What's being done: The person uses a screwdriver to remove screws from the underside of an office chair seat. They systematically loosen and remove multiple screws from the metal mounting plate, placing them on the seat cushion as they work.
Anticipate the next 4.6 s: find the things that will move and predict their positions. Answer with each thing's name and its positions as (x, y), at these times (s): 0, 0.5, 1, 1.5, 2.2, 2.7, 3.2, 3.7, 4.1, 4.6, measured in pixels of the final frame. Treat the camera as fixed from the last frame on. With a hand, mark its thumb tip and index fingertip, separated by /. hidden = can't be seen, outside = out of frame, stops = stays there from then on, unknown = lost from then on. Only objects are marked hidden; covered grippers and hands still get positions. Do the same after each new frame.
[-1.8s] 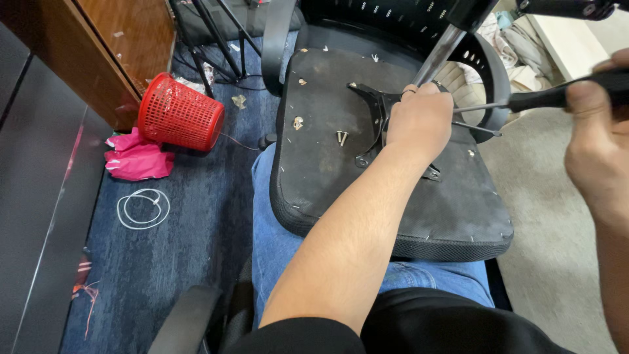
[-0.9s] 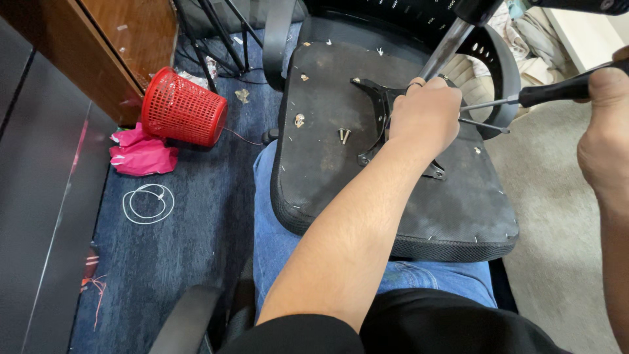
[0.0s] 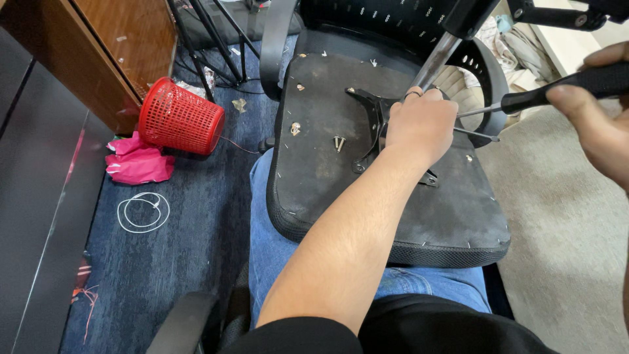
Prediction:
black-handled screwdriver: (541, 97) (540, 103) (525, 104) (522, 104) (534, 101) (532, 101) (526, 100) (530, 102) (531, 98) (537, 245)
left hand: (442, 122)/(445, 122) (474, 118)/(471, 120) (467, 119)/(475, 117) (482, 120)/(489, 111) (521, 123)/(518, 93) (517, 117)/(525, 95) (517, 114)/(518, 91) (529, 118)/(519, 97) (517, 120)/(515, 92) (285, 136)/(264, 128)
right hand: (561, 99)/(586, 75) (562, 98)/(577, 81) (542, 112)/(544, 87) (531, 106)/(545, 79) (559, 106)/(564, 76) (564, 109)/(557, 80) (548, 94)/(562, 76) (551, 106)/(561, 76) (560, 97)/(595, 63) (558, 210)/(554, 216)

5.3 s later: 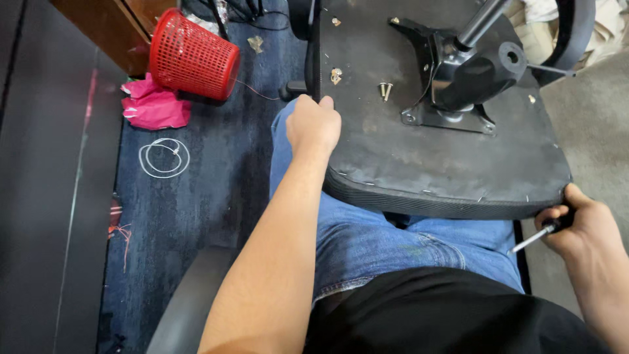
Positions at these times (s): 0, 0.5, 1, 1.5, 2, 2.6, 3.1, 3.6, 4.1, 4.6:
black-handled screwdriver: (553, 226) (576, 225) (573, 166) (468, 41) (424, 51) (422, 52) (423, 54) (415, 57) (411, 66) (399, 73)
black office chair seat with metal mount: (437, 100) (441, 108) (430, 96) (412, 107) (430, 111) stops
left hand: (328, 99)/(316, 105) (352, 137)/(335, 138) (348, 137)/(337, 127) (366, 111)/(362, 100) (353, 100)/(358, 99) (361, 114)/(358, 105) (364, 115)/(359, 107) (362, 120)/(357, 110) (358, 118)/(359, 109) (358, 118)/(361, 114)
right hand: (574, 187)/(567, 191) (596, 182)/(591, 188) (609, 120)/(586, 131) (511, 22)/outside (454, 34)/outside (442, 35)/outside (447, 33)/outside (446, 51)/outside (427, 66)/(426, 18) (400, 66)/(408, 29)

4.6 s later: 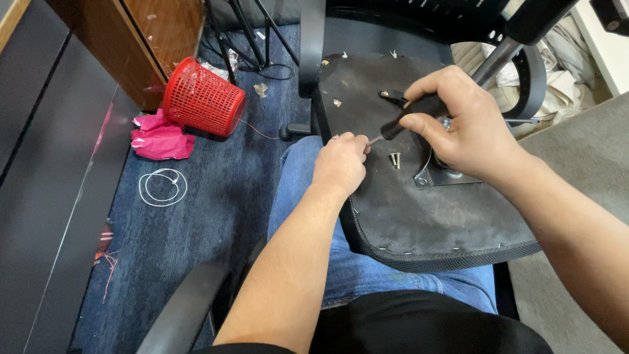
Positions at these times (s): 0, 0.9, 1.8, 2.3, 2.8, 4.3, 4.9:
black-handled screwdriver: (401, 124) (401, 123) (399, 123) (398, 116) (391, 117) (405, 103) (414, 108)
left hand: (362, 156)/(364, 153) (361, 155)/(365, 152) (359, 158)/(365, 154) (364, 156)/(365, 154) (357, 154)/(363, 152) (402, 126)/(396, 107) (404, 129)/(404, 108)
right hand: (405, 121)/(413, 96) (406, 121)/(417, 93) (416, 127)/(407, 84) (414, 105)/(432, 67) (421, 97)/(424, 68) (434, 95)/(435, 69) (471, 82)/(469, 65)

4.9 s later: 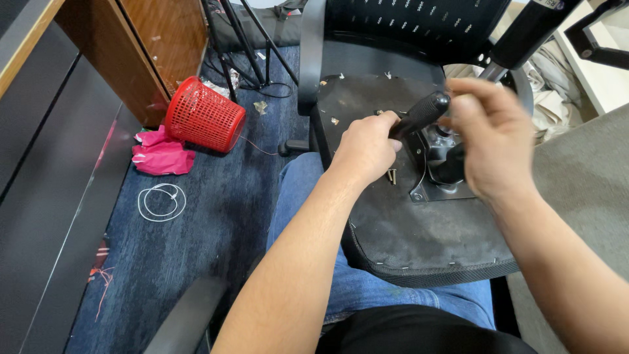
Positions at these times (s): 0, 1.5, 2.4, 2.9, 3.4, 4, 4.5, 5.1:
black-handled screwdriver: (406, 126) (417, 136) (414, 134) (413, 138) (414, 144) stops
left hand: (397, 145)/(397, 125) (409, 154)/(403, 133) (409, 151)/(402, 131) (411, 157)/(403, 134) (413, 162)/(407, 142) (356, 162)/(363, 156) (353, 162)/(359, 161) (353, 160)/(359, 161)
right hand: (459, 103)/(456, 87) outside (620, 111)/(611, 95) (440, 145)/(460, 108) (447, 137)/(455, 112) (441, 140)/(457, 108) (426, 147)/(437, 125) (430, 141)/(454, 109)

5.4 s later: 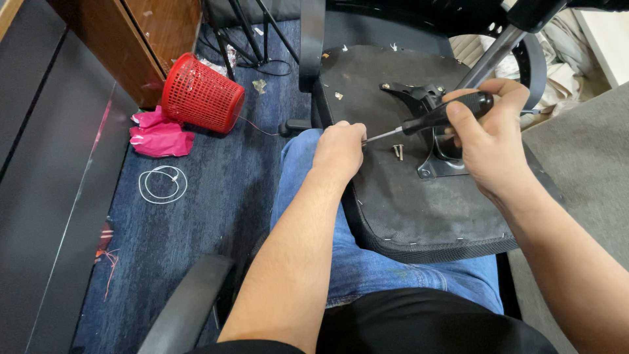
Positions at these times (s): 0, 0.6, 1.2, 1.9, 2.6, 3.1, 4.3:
left hand: (354, 143)/(362, 141) (362, 150)/(357, 142) (364, 150)/(356, 141) (367, 151)/(352, 139) (363, 151)/(353, 142) (363, 151)/(353, 142) (358, 145)/(355, 140)
right hand: (454, 104)/(480, 85) (460, 104)/(487, 74) (457, 102)/(469, 78) (454, 101)/(469, 80) (450, 102)/(462, 75) (461, 99)/(470, 74) (458, 104)/(477, 76)

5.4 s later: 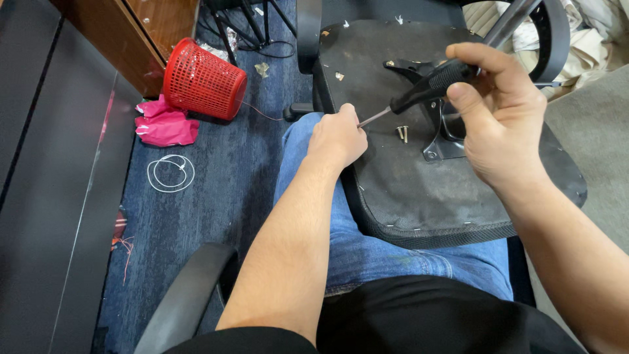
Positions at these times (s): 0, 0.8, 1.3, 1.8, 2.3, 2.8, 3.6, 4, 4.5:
black-handled screwdriver: (413, 97) (412, 99) (415, 101) (453, 92) (529, 88) (521, 100) (529, 136) (500, 146) (502, 162)
black office chair seat with metal mount: (435, 131) (435, 131) (435, 131) (435, 131) (435, 131) (435, 131) (449, 126) stops
silver screw: hidden (356, 128) (358, 129) hidden hidden hidden (406, 128) stops
left hand: (357, 131)/(351, 122) (355, 135)/(353, 126) (366, 135)/(348, 125) (364, 129)/(358, 121) (396, 116)/(388, 109) (419, 133)/(409, 125) (363, 111)/(338, 96) (354, 114)/(326, 101) (353, 124)/(339, 119)
right hand: (449, 90)/(464, 50) (449, 82)/(469, 43) (445, 91)/(461, 54) (503, 76)/(528, 39) (611, 78)/(600, 68) (599, 95)/(606, 79) (603, 130)/(581, 133) (564, 137)/(552, 141) (555, 161)/(540, 158)

